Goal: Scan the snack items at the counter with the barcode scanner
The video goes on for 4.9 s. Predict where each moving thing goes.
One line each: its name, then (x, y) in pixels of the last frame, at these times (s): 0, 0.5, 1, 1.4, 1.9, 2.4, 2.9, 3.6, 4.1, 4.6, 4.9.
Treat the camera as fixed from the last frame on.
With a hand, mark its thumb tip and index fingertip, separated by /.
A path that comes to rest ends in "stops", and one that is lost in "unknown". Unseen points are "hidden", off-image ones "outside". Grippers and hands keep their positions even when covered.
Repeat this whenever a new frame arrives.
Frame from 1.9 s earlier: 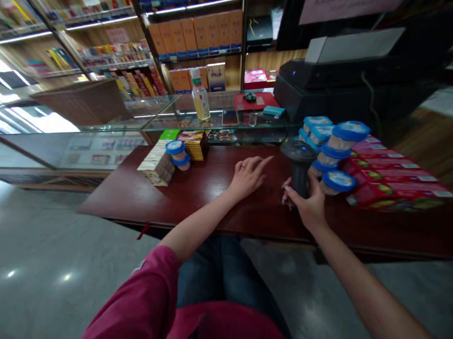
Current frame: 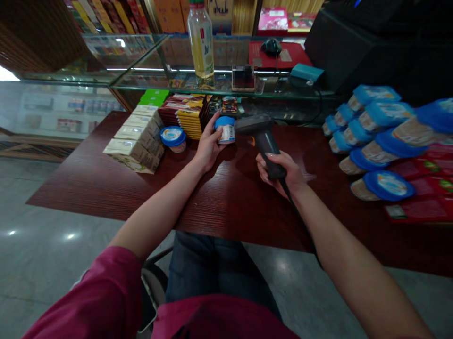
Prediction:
black barcode scanner: (263, 139) (277, 137) outside outside (403, 182) (246, 150) (254, 150) (242, 157) (364, 173) outside outside
blue-lidded snack cup: (226, 130) (229, 134) (376, 168) (413, 176) (407, 176) stops
blue-lidded snack cup: (174, 138) (174, 138) (174, 138) (174, 138) (174, 138) (177, 138) (200, 143) (202, 144) (244, 156) outside outside
left hand: (224, 129)/(220, 110) (229, 134)/(224, 124) (385, 179)/(388, 163) (412, 188)/(435, 176) (275, 162)/(291, 145) (180, 146)/(179, 132) (191, 137)/(194, 131) (197, 140)/(197, 133) (245, 158)/(238, 147) outside outside
right hand: (264, 155)/(264, 160) (276, 155)/(275, 160) (411, 223)/(438, 222) (418, 225)/(439, 225) (345, 200)/(375, 185) (240, 165)/(246, 162) (259, 166)/(254, 174) (244, 174)/(244, 180) (330, 200)/(342, 186) (438, 231)/outside (430, 227)/outside

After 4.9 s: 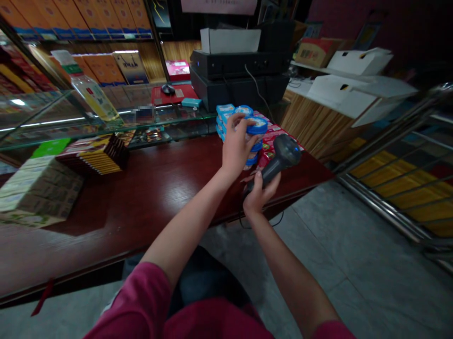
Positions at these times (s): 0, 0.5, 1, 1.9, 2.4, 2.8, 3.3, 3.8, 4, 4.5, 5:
black barcode scanner: (282, 156) (208, 159) (149, 164) (148, 168) (149, 167) (179, 153) (201, 151) (204, 149) (204, 150) (190, 149) (167, 152)
brown and yellow snack packet: hidden hidden (82, 150) (134, 167) (136, 166) (142, 168) (189, 157) (206, 135) stops
brown and yellow snack packet: hidden hidden hidden hidden hidden hidden hidden hidden hidden (62, 146) (93, 154)
left hand: (257, 134)/(258, 119) (155, 162)/(143, 149) (88, 167)/(80, 148) (125, 168)/(130, 159) (126, 167)/(130, 157) (136, 178)/(141, 165) (178, 167)/(191, 160) (200, 145)/(205, 138) (197, 145)/(203, 136) (99, 166)/(89, 143) (107, 157)/(108, 150)
right hand: (258, 171)/(270, 163) (202, 185)/(210, 171) (148, 175)/(157, 171) (150, 183)/(157, 180) (151, 182)/(157, 180) (175, 165)/(185, 166) (197, 166)/(205, 163) (200, 163)/(206, 160) (200, 164)/(206, 161) (189, 162)/(191, 159) (169, 173)/(169, 169)

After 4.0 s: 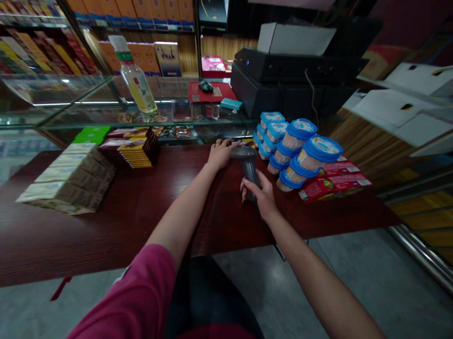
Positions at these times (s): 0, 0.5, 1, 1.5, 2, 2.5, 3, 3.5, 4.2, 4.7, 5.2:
black barcode scanner: (248, 163) (235, 161) (208, 159) (194, 171) (197, 169) (252, 138) (243, 139) (236, 149) (208, 165) (207, 165) (200, 169)
brown and yellow snack packet: hidden (130, 136) (159, 148) (175, 162) (176, 159) (235, 139) (253, 145) (249, 144) (245, 142) stops
brown and yellow snack packet: hidden hidden hidden hidden hidden hidden hidden (127, 145) (162, 156) (179, 159) (180, 161)
left hand: (231, 151)/(239, 142) (135, 160)/(130, 135) (145, 153)/(146, 145) (166, 158)/(170, 157) (166, 158)/(171, 155) (222, 146)/(231, 140) (236, 155)/(245, 149) (202, 158)/(212, 141) (153, 157)/(162, 148) (183, 177)/(181, 159) (166, 157)/(175, 154)
right hand: (242, 178)/(245, 175) (233, 176)/(231, 171) (208, 183)/(206, 177) (196, 193)/(200, 182) (199, 189)/(201, 181) (242, 151)/(247, 151) (235, 153)/(240, 151) (233, 160)/(234, 161) (213, 181)/(211, 180) (212, 181)/(210, 177) (208, 188)/(206, 183)

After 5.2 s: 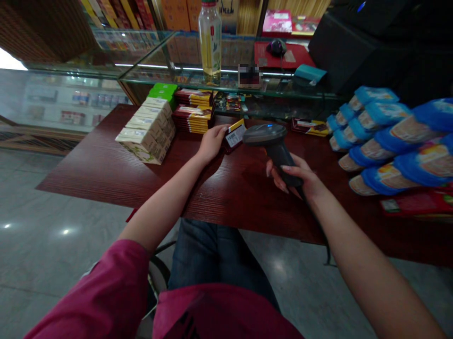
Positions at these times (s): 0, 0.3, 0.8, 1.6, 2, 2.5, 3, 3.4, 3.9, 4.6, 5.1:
black barcode scanner: (273, 144) (272, 145) (312, 126) (330, 122) (315, 129) (283, 140) (270, 147) (272, 144) (322, 124) (324, 121) (287, 136)
brown and yellow snack packet: (235, 134) (235, 133) (256, 129) (298, 126) (316, 125) (316, 125) (316, 125) (316, 125) (316, 125) hidden hidden
brown and yellow snack packet: (193, 111) (193, 111) (193, 111) (193, 111) (194, 112) (216, 119) (239, 127) (236, 128) (270, 119) (323, 119) (312, 120)
left hand: (224, 126)/(232, 125) (226, 126)/(233, 124) (246, 134)/(251, 124) unknown
right hand: (280, 167)/(273, 162) (277, 166)/(269, 157) (305, 147)/(302, 147) (319, 139)/(316, 140) (314, 148)/(305, 146) (288, 168)/(274, 156) (277, 174)/(270, 166) (278, 171)/(268, 159) (304, 142)/(306, 139) (308, 137)/(307, 136) (289, 155)/(282, 151)

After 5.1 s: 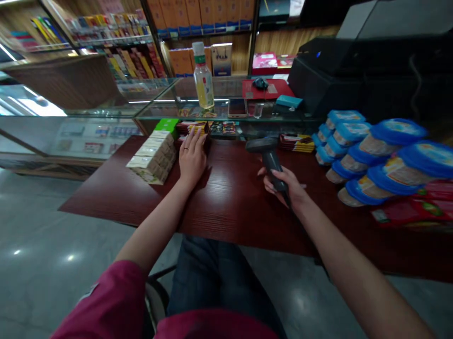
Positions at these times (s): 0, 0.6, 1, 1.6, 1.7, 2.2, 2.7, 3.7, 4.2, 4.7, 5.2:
black barcode scanner: (268, 155) (259, 163) (245, 174) (253, 162) (262, 155) (317, 145) (298, 144) (258, 159) (245, 170) (268, 148) (353, 128)
brown and yellow snack packet: (194, 137) (209, 142) (223, 150) (223, 155) (231, 155) (298, 139) (310, 137) (294, 138) (294, 138) (294, 138) hidden
brown and yellow snack packet: hidden hidden (191, 142) (191, 142) (191, 142) (191, 142) (191, 142) (207, 147) (216, 157) (217, 151) (308, 132)
left hand: (204, 152)/(210, 134) (199, 149)/(204, 144) (213, 150)/(215, 147) (220, 154)/(222, 151) (224, 153)/(226, 150) (296, 144)/(300, 144) (291, 143)/(295, 141) (200, 151)/(205, 146) (211, 154)/(212, 150) (213, 154)/(214, 150) (291, 143)/(300, 139)
right hand: (271, 171)/(266, 168) (265, 188)/(258, 177) (254, 200)/(250, 188) (255, 188)/(255, 173) (257, 179)/(264, 162) (294, 159)/(311, 151) (281, 161)/(297, 150) (259, 183)/(260, 179) (248, 198)/(249, 187) (261, 173)/(269, 174) (327, 146)/(330, 155)

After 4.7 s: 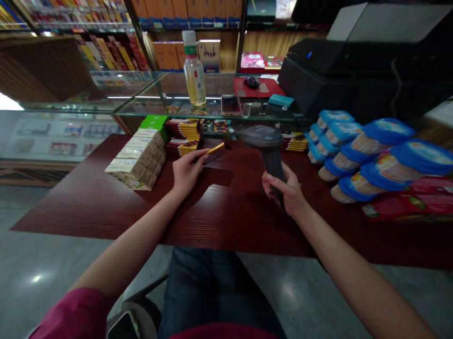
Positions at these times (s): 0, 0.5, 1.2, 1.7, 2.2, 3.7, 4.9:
black barcode scanner: (268, 148) (354, 127) (306, 138) (260, 158) (240, 160) (325, 132) (254, 161)
brown and yellow snack packet: (214, 152) (305, 131) (291, 136) (291, 136) (291, 136) hidden hidden
brown and yellow snack packet: (182, 144) (182, 144) (182, 144) (191, 144) (210, 149) (299, 133) (286, 137)
left hand: (208, 155)/(209, 150) (286, 143)/(295, 139) (247, 148)/(261, 132) (182, 152)/(188, 147) (199, 149)/(202, 145) (287, 146)/(298, 136) (199, 150)/(203, 146)
right hand: (263, 175)/(269, 175) (329, 145)/(329, 155) (295, 156)/(293, 158) (266, 181)/(267, 185) (241, 187)/(242, 171) (304, 145)/(310, 139) (258, 185)/(257, 178)

